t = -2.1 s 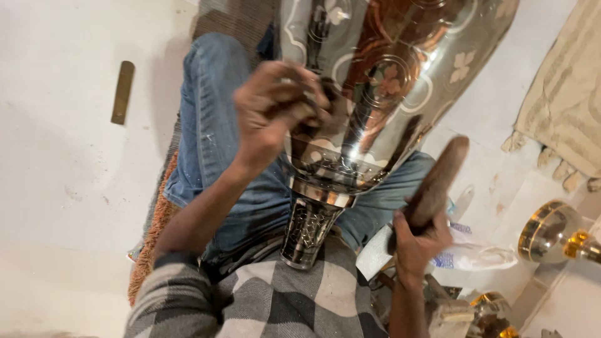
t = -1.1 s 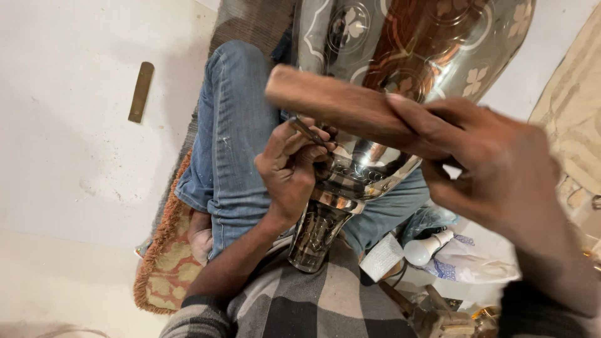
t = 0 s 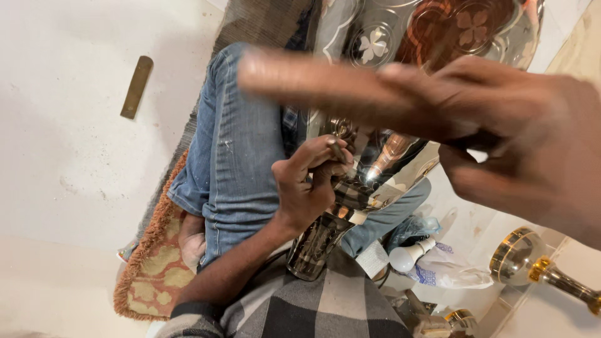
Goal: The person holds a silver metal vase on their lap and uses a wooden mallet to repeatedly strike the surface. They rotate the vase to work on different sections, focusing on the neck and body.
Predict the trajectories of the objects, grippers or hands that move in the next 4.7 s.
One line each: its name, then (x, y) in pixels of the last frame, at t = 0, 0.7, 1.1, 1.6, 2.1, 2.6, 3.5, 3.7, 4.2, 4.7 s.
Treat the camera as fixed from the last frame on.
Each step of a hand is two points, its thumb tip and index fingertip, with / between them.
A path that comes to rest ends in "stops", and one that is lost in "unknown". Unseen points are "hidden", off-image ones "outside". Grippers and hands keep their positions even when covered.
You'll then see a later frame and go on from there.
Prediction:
wooden stick mallet: (362, 96) (457, 190) (481, 218) (447, 197) (474, 202) (453, 186) (443, 190) (440, 176) (447, 99) (364, 116)
small metal chisel: (338, 153) (374, 165) (378, 179) (374, 176) (368, 170) (367, 152) (371, 164) (361, 162) (344, 150) (320, 151)
left hand: (334, 152)/(341, 141) (353, 165)/(374, 152) (348, 169)/(382, 170) (344, 170)/(377, 165) (343, 167)/(373, 158) (341, 148)/(371, 139) (336, 158)/(379, 153) (342, 164)/(372, 147) (326, 158)/(345, 130) (327, 156)/(319, 134)
right hand: (451, 147)/(387, 80) (471, 233)/(490, 184) (460, 238)/(489, 211) (468, 235)/(486, 200) (471, 236)/(492, 201) (448, 232)/(468, 185) (465, 228)/(477, 200) (474, 218)/(482, 181) (494, 184)/(463, 118) (448, 127)/(383, 87)

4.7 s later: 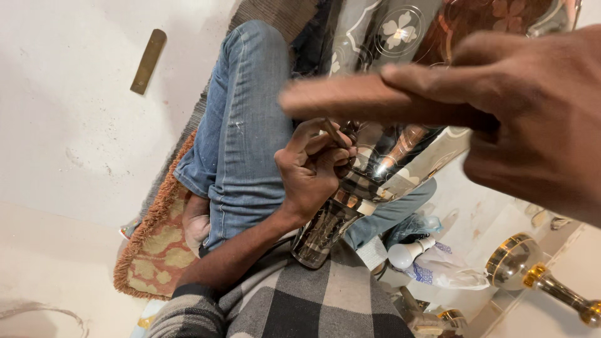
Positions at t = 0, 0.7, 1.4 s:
wooden stick mallet: (387, 101) (401, 114) (393, 115)
small metal chisel: (336, 137) (344, 147) (323, 138)
left hand: (342, 143)/(336, 119) (342, 143)/(345, 130) (325, 136)/(321, 127)
right hand: (476, 117)/(411, 71) (484, 124)/(412, 70) (491, 153)/(438, 103)

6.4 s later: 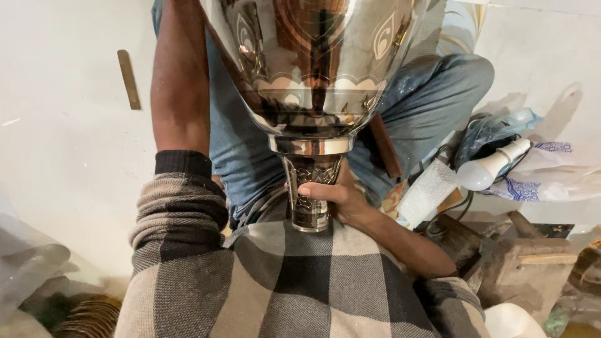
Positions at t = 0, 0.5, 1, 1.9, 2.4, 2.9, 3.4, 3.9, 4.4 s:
engraved silver metal vase: (312, 80) (313, 57) (313, 64) (312, 79) stops
wooden stick mallet: (384, 144) (384, 144) (384, 144) (408, 165) (396, 193) (416, 157) (386, 182) (383, 195) (395, 151)
small metal chisel: hidden hidden hidden (332, 198) (330, 200) (325, 196) (323, 195) (319, 194) (314, 193)
right hand: (306, 192)/(298, 162) (306, 190)/(281, 163) (334, 159)/(343, 125) (388, 195)/(392, 166) (433, 217)/(430, 178) (440, 206)/(424, 159) (445, 210)/(411, 165) (441, 209)/(433, 172) (442, 193)/(410, 144)

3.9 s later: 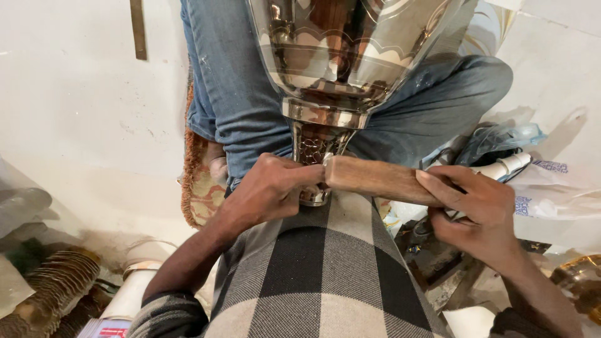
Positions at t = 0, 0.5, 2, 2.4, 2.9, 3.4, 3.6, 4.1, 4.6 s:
wooden stick mallet: (387, 181) (412, 135) (385, 154) (402, 116) (402, 106) (368, 146) (354, 146) (346, 131) (337, 144)
small metal chisel: (323, 172) (318, 170) (316, 170) (316, 169) (317, 170) (314, 166) (313, 165) (310, 161) hidden
left hand: (303, 189)/(333, 172) (298, 188)/(320, 162) (301, 181)/(319, 160) (300, 178)/(321, 159) (300, 175)/(318, 159) (305, 176)/(314, 160) (304, 176)/(313, 159) (304, 171)/(314, 159) (302, 168)/(314, 158)
right hand: (438, 206)/(439, 167) (445, 188)/(425, 134) (464, 180)/(420, 132) (460, 177)/(445, 112) (457, 173)/(422, 119) (464, 166)/(409, 115) (448, 164)/(405, 103) (430, 177)/(388, 114) (433, 171)/(386, 123)

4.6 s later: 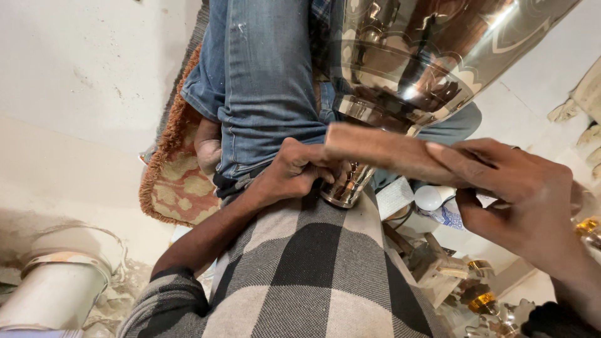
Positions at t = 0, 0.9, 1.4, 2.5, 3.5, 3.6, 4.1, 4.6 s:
wooden stick mallet: (402, 156) (400, 139) (532, 110) (398, 157) (486, 187) (448, 162) (443, 184) (471, 194)
small metal chisel: hidden hidden (340, 101) (453, 110) (439, 128) (434, 126) (434, 133) (447, 134)
left hand: (322, 167)/(346, 161) (323, 172)/(340, 160) (344, 125)/(352, 97) (425, 94)/(467, 105) (401, 110)/(446, 116) (396, 109)/(441, 113) (394, 111)/(445, 119) (414, 101)/(456, 120)
right hand: (462, 191)/(440, 145) (466, 178)/(430, 112) (454, 158)/(476, 139) (376, 187)/(408, 166) (436, 200)/(474, 183) (440, 201)/(478, 183) (422, 206)/(456, 190) (416, 198)/(445, 189)

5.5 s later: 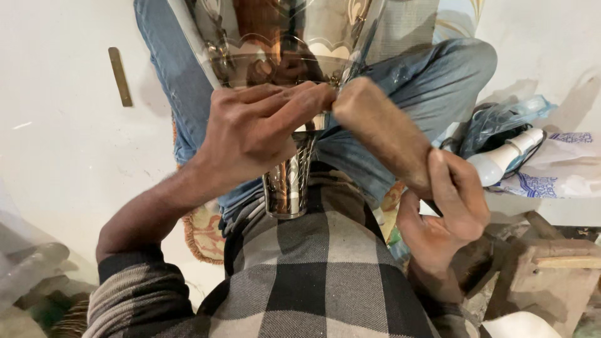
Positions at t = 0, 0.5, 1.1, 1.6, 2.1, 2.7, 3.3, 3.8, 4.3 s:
wooden stick mallet: (393, 141) (393, 131) (432, 127) (400, 125) (407, 123) (369, 138) (495, 102) (384, 114) (375, 117)
small metal chisel: (342, 97) (338, 93) (324, 101) (300, 94) (325, 100) (318, 100) (312, 100) (293, 97) (263, 85)
left hand: (285, 106)/(323, 91) (288, 89)/(330, 80) (281, 97)/(316, 82) (278, 93)/(305, 80) (286, 89)/(317, 82) (282, 108)/(295, 96) (270, 86)/(302, 79) (259, 107)/(282, 77) (255, 84)/(272, 73)
right hand: (415, 189)/(439, 152) (391, 180)/(414, 141) (432, 178)/(458, 136) (420, 173)/(437, 134) (426, 170)/(448, 142) (436, 170)/(444, 147) (424, 163)/(451, 132) (446, 172)/(453, 120) (431, 163)/(424, 108)

